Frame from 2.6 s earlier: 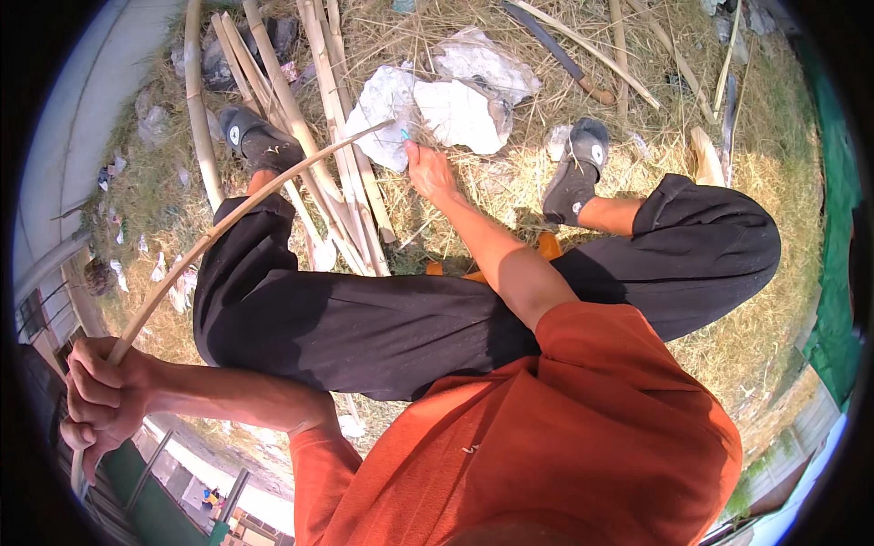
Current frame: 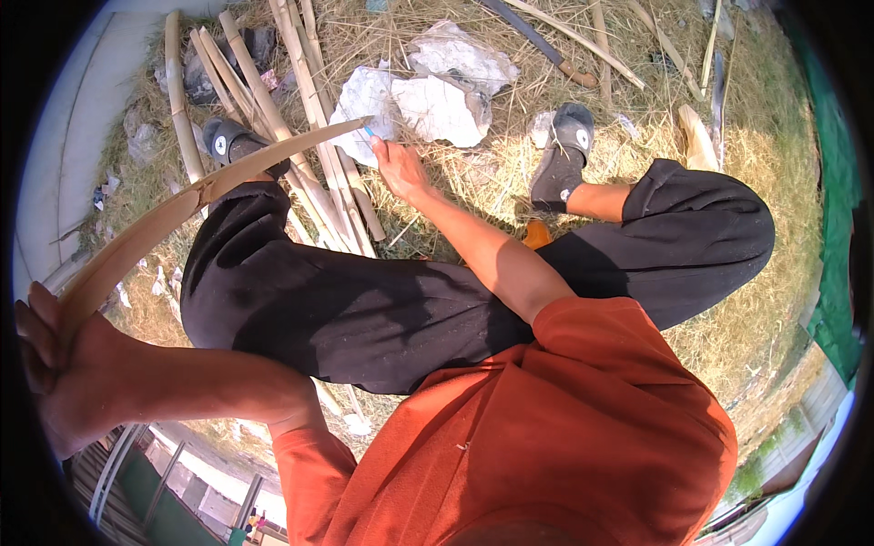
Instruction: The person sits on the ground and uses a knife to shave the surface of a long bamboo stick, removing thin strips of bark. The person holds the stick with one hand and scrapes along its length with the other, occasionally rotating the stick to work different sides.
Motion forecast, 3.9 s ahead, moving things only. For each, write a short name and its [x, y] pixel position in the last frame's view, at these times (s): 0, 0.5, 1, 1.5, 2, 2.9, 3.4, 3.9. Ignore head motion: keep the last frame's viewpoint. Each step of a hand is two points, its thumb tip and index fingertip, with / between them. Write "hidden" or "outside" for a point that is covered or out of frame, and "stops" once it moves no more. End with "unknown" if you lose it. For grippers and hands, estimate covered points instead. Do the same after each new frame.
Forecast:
long split bamboo stick: hidden hidden hidden [175, 227] hidden [155, 43] [140, 77] hidden
blue utility knife: [369, 132] [385, 135] [387, 134] [385, 120] [201, 165] [333, 38] [334, 97] outside
right hand: [377, 138]/[386, 160] [392, 138]/[402, 160] [393, 143]/[401, 162] [385, 130]/[400, 148] [175, 215]/[211, 175] [284, 76]/[326, 84] [341, 138]/[343, 154] outside

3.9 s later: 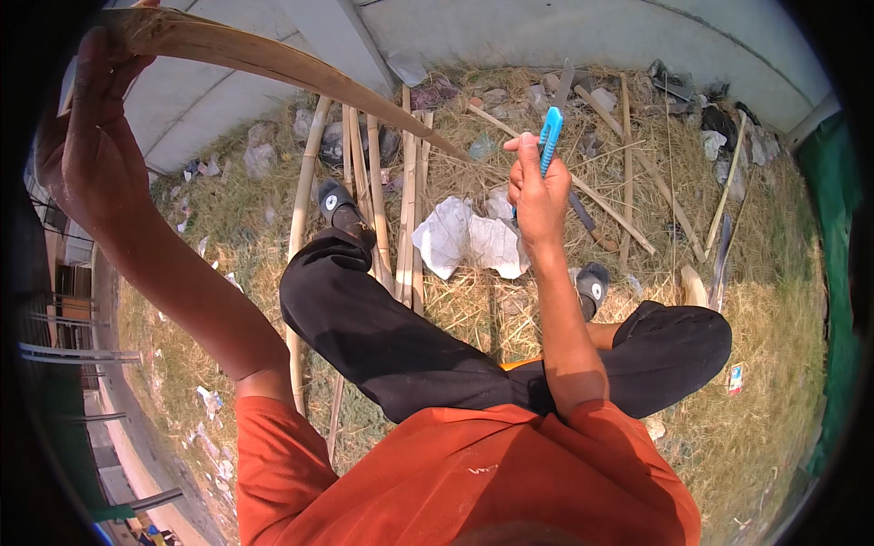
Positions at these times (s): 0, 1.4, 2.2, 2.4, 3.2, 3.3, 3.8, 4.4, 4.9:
long split bamboo stick: hidden [431, 167] [417, 171] [417, 181] [376, 216] [367, 228] [371, 226] [381, 245] [395, 222]
blue utility knife: [550, 136] [399, 194] [453, 209] [435, 202] [438, 209] [441, 219] [413, 237] [460, 228] [410, 251]
right hand: [530, 138]/[507, 152] [417, 237]/[432, 214] [468, 229]/[456, 247] [436, 223]/[437, 237] [444, 227]/[457, 238] [443, 233]/[452, 245] [419, 256]/[426, 273] [462, 238]/[466, 253] [414, 268]/[424, 273]

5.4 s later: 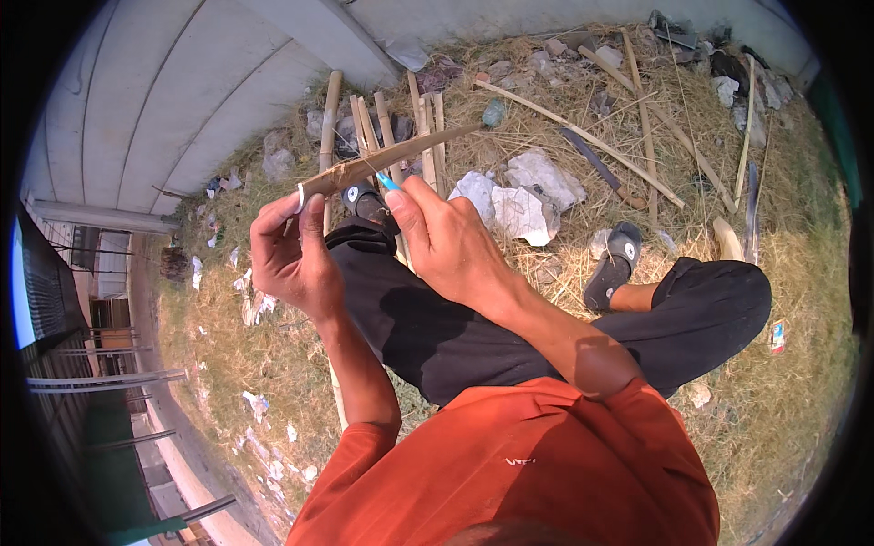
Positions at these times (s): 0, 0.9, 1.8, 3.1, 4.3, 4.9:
long split bamboo stick: [382, 158] [391, 187] [379, 187] [423, 170] [417, 148] [406, 126]
blue utility knife: [388, 182] [432, 164] [418, 174] [502, 107] [533, 208] [395, 140]
left hand: [315, 205]/[297, 203] [354, 212]/[343, 207] [356, 210]/[334, 208] [358, 221]/[336, 220] [326, 185]/[305, 178] [322, 146]/[304, 138]
right hand: [398, 197]/[412, 215] [426, 194]/[438, 182] [383, 216]/[390, 193] [447, 135]/[460, 147] [534, 207]/[541, 225] [411, 148]/[427, 180]

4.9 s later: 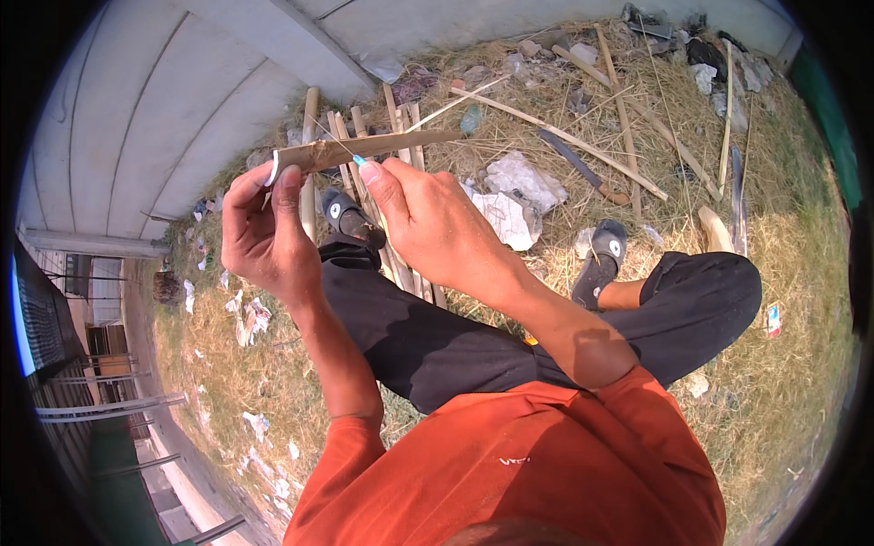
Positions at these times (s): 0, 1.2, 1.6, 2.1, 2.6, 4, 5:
long split bamboo stick: [369, 146] [409, 155] [423, 148] [328, 118] [342, 108] [365, 157] [341, 143]
blue utility knife: [359, 161] [449, 152] [454, 152] [514, 198] [406, 138] [436, 125] [390, 166]
left hand: [288, 173]/[270, 167] [350, 163]/[339, 149] [366, 134]/[356, 118] [155, 131]/[149, 128] [270, 98]/[248, 95] [336, 161]/[313, 146] [249, 186]/[257, 139]
right hand: [374, 169]/[395, 198] [458, 164]/[467, 194] [454, 160]/[470, 174] [517, 200]/[521, 221] [404, 154]/[411, 153] [406, 150]/[414, 143] [403, 175]/[416, 186]

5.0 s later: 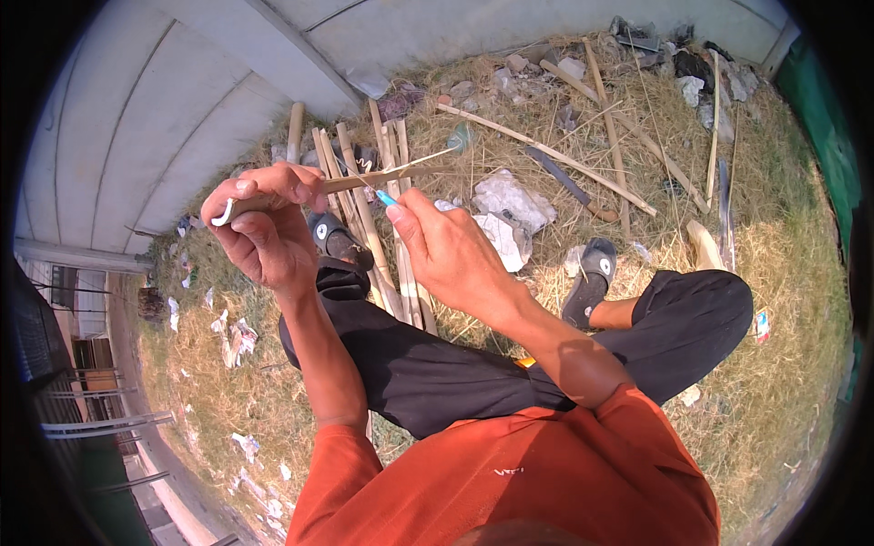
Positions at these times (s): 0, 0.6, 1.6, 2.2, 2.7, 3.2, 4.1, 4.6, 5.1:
long split bamboo stick: [339, 183] [350, 191] [343, 127] [416, 161] [376, 138] [378, 129] [325, 112] [346, 110] [338, 197]
blue utility knife: [385, 199] [413, 190] [392, 141] [467, 182] [417, 146] [428, 149] [408, 148] [433, 145] [454, 210]
left hand: [238, 231]/[245, 178] [249, 208]/[264, 158] [257, 64]/[270, 51] [329, 40]/[356, 24] [278, 68]/[316, 39] [246, 74]/[286, 45] [214, 78]/[253, 72] [242, 58]/[267, 55] [150, 86]/[176, 79]
right hand: [400, 210]/[412, 220] [418, 196]/[431, 194] [404, 158]/[415, 159] [464, 182]/[466, 204] [426, 161]/[437, 166] [429, 167]/[429, 173] [405, 156]/[407, 168] [430, 153]/[434, 163] [455, 226]/[455, 230]

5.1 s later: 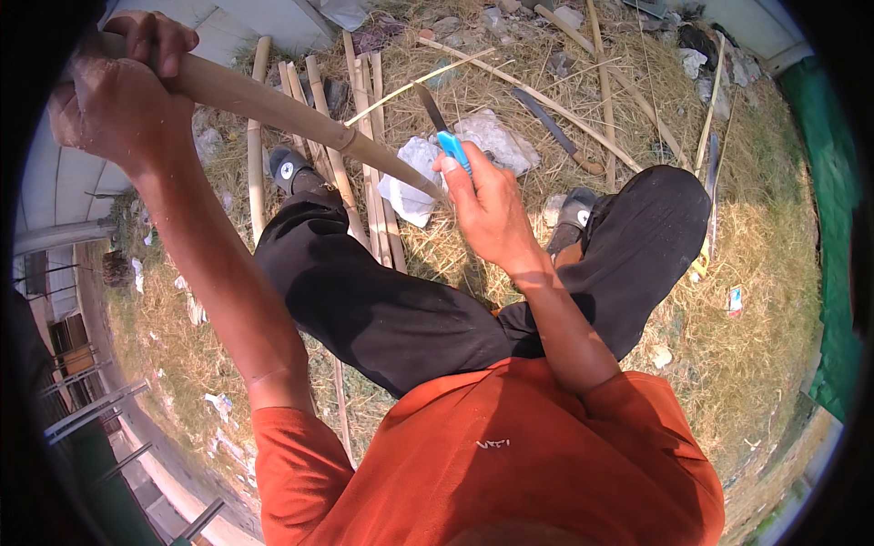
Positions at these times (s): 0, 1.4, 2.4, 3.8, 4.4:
long split bamboo stick: [314, 126] [340, 143] [287, 119] [312, 231] [314, 196]
blue utility knife: [451, 147] [543, 252] stops
machete with wooden handle: [554, 130] [554, 130] [606, 105] [465, 224] [449, 210]
right hand: [449, 165]/[447, 170] [537, 188]/[542, 185] [615, 131]/[613, 139] [490, 254]/[479, 265] [471, 233]/[478, 230]

